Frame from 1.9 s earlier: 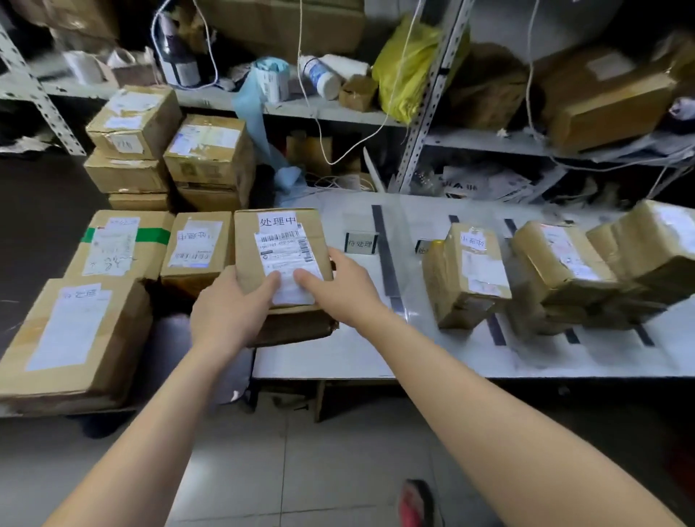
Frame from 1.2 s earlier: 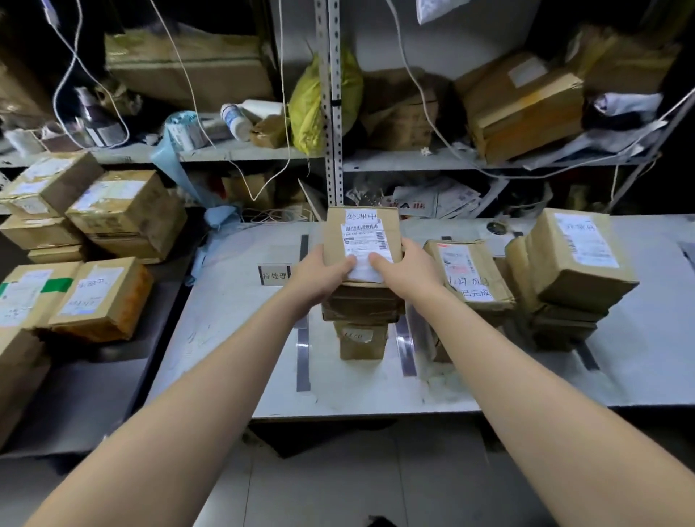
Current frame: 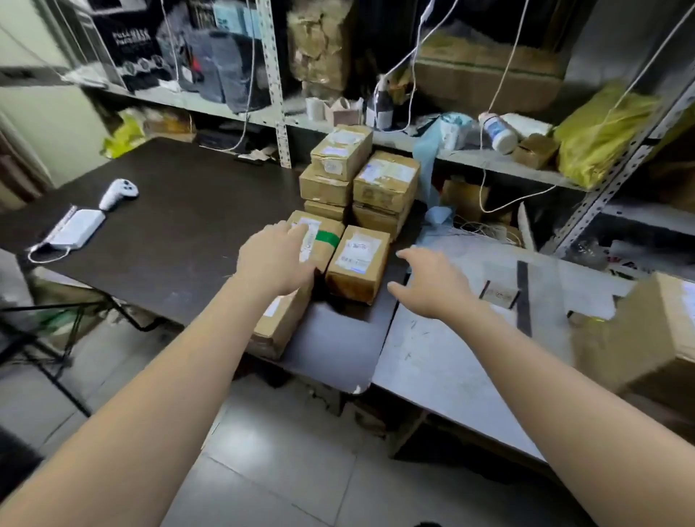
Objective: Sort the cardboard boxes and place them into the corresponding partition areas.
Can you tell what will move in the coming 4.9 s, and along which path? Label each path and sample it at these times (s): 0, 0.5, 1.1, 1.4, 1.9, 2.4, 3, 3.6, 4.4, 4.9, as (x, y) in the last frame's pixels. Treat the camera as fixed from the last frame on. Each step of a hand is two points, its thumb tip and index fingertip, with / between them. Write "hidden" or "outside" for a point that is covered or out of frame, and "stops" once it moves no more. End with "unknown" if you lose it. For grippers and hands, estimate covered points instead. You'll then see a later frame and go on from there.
cardboard box with long white 待处理 label: (277, 321) (277, 321) (274, 304) (306, 300) (456, 318) (487, 333) (485, 331) (485, 361) stops
cardboard box with green tape: (315, 239) (315, 239) (315, 239) (315, 239) (315, 239) (315, 239) (315, 239) (315, 239) (303, 243) (296, 231)
left hand: (315, 254)/(305, 224) (244, 271)/(234, 256) (246, 283)/(250, 284) (278, 278)/(280, 274) (448, 303)/(438, 289) (487, 317)/(480, 304) (475, 308)/(459, 290) (338, 249)/(329, 234) (291, 237)/(284, 231) (285, 221)/(286, 214)
right hand: (388, 282)/(398, 252) (292, 274)/(302, 268) (269, 295)/(286, 283) (300, 290)/(322, 280) (470, 312)/(485, 299) (500, 333)/(517, 320) (508, 316)/(521, 303) (409, 263)/(415, 234) (305, 241)/(320, 235) (304, 226)/(324, 222)

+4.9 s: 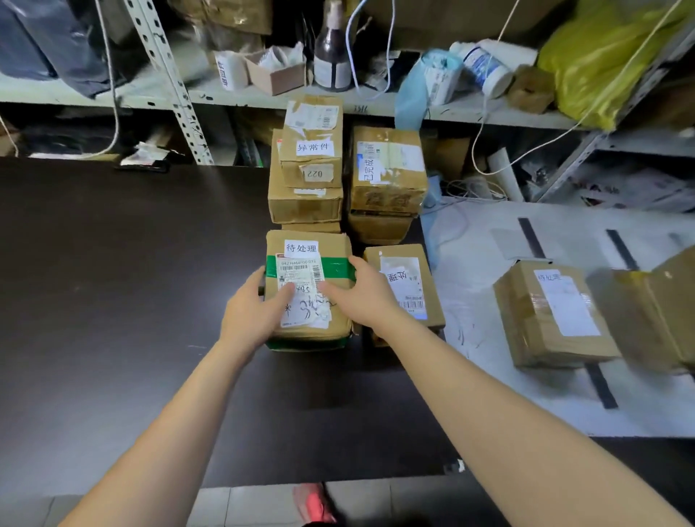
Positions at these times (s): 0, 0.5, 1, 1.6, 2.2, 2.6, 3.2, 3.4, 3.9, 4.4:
cardboard box with green tape: (308, 288) (468, 322) (625, 323) (588, 295) stops
small cardboard box labeled 处理中 with blue-marked label: (406, 288) (406, 288) (406, 288) (406, 288) (406, 288) (405, 295) (402, 294) (418, 302) (674, 434) outside
left hand: (291, 284)/(282, 268) (475, 323)/(434, 294) (639, 330)/(597, 291) (594, 296)/(553, 265) (430, 283)/(417, 260) (371, 261)/(374, 247) (376, 261)/(372, 260) (384, 273)/(379, 268) (659, 433)/(621, 393) outside
right hand: (324, 284)/(341, 261) (502, 315)/(503, 275) (670, 324)/(664, 294) (626, 292)/(626, 271) (524, 333)/(517, 284) (429, 327)/(439, 302) (428, 337)/(445, 320) (455, 342)/(472, 320) outside outside

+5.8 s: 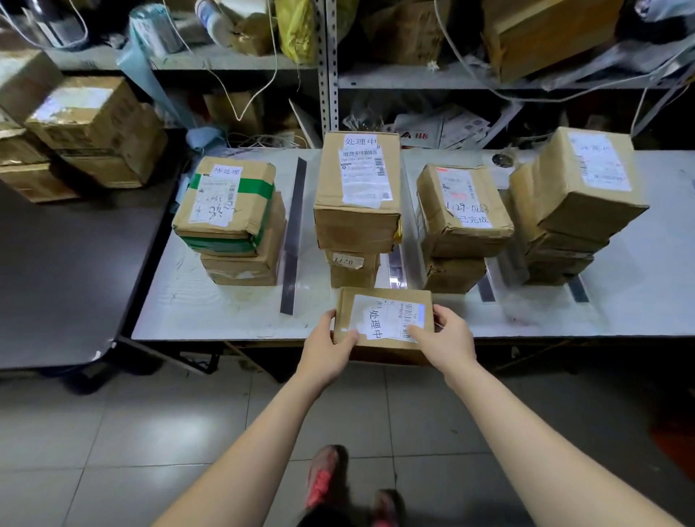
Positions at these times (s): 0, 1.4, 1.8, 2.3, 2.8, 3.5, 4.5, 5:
small cardboard box labeled 处理中 with blue-marked label: (384, 324) (345, 309) stops
small narrow cardboard box labeled 异常件: (20, 85) (20, 85) (20, 85) (20, 85) (20, 85) (32, 97) (81, 70) (341, 181)
left hand: (354, 325)/(337, 306) (306, 296)/(297, 286) (312, 308)/(302, 316) (187, 280)/(167, 254) outside outside outside (229, 213)/(239, 199)
right hand: (410, 322)/(427, 303) (370, 314)/(387, 286) (372, 314)/(389, 285) (257, 277)/(263, 238) (25, 209)/(40, 168) outside/(7, 83) outside (246, 226)/(281, 213)

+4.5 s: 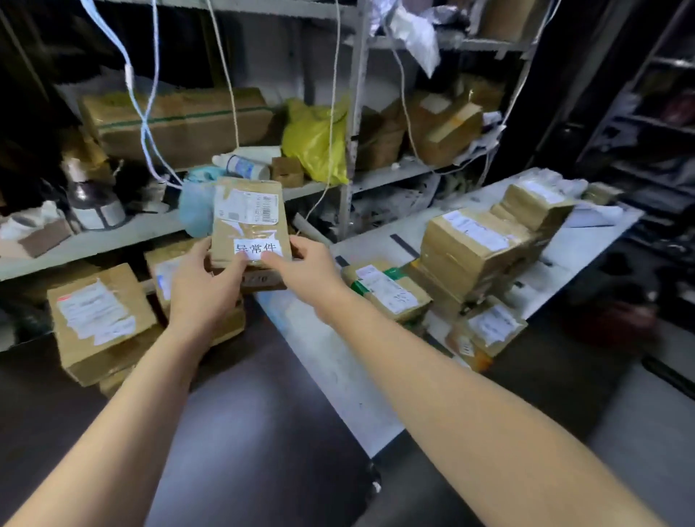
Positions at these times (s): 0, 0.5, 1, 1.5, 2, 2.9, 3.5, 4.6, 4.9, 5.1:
small narrow cardboard box labeled 异常件: (252, 231) (541, 232) (614, 264) (579, 275) (560, 277) hidden hidden hidden hidden hidden
cardboard box labeled 待处理 with red-cornered label: (103, 321) (103, 321) (103, 321) (103, 321) (103, 321) (103, 321) (103, 321) (102, 317) (94, 296) (163, 280)
left hand: (244, 250)/(229, 236) (586, 252)/(578, 245) (643, 272)/(618, 268) (619, 278)/(595, 269) (593, 282)/(565, 273) (520, 296)/(484, 283) (276, 385)/(222, 379) (86, 336)/(73, 327) (79, 320)/(60, 309) (153, 304)/(129, 291)
right hand: (262, 254)/(268, 243) (606, 251)/(590, 245) (653, 267)/(657, 266) (607, 275)/(598, 273) (582, 277)/(575, 272) (535, 267)/(508, 244) (318, 329)/(289, 297) (115, 331)/(122, 305) (110, 317)/(125, 286) (184, 301)/(192, 272)

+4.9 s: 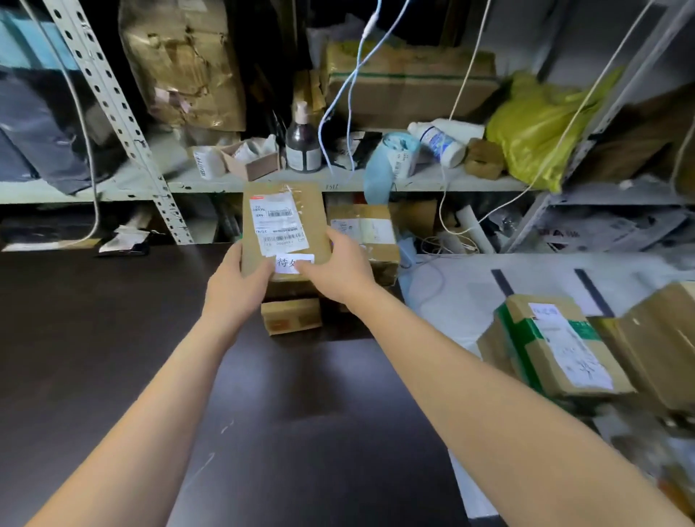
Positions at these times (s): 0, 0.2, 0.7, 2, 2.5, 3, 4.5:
cardboard box labeled 待处理 with red-cornered label: (286, 237) (348, 248) (581, 330) (576, 333) stops
taped square cardboard box labeled 已完成: (367, 239) (367, 239) (367, 239) (364, 236) (367, 240) (543, 241) outside
left hand: (271, 257)/(260, 240) (336, 272)/(319, 249) (605, 363)/(576, 329) (342, 246)/(322, 241) (356, 247)/(342, 236) (547, 254)/(506, 231) outside
right hand: (294, 264)/(311, 238) (364, 281)/(377, 251) (626, 368)/(622, 329) (373, 252)/(390, 234) (372, 254)/(381, 235) (579, 267)/(565, 233) outside

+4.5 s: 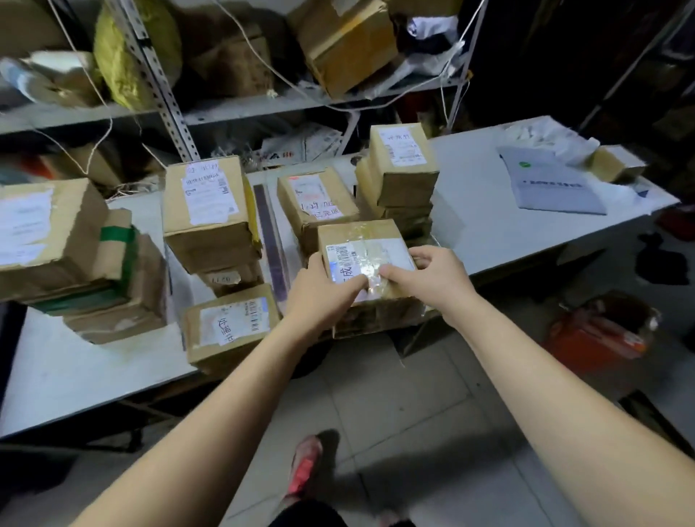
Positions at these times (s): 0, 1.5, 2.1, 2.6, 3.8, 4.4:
taped square cardboard box labeled 已完成: (369, 272) (348, 304) stops
left hand: (371, 277)/(340, 257) (264, 273)/(238, 249) outside outside outside outside
right hand: (380, 268)/(396, 256) (292, 263)/(293, 228) outside outside outside outside

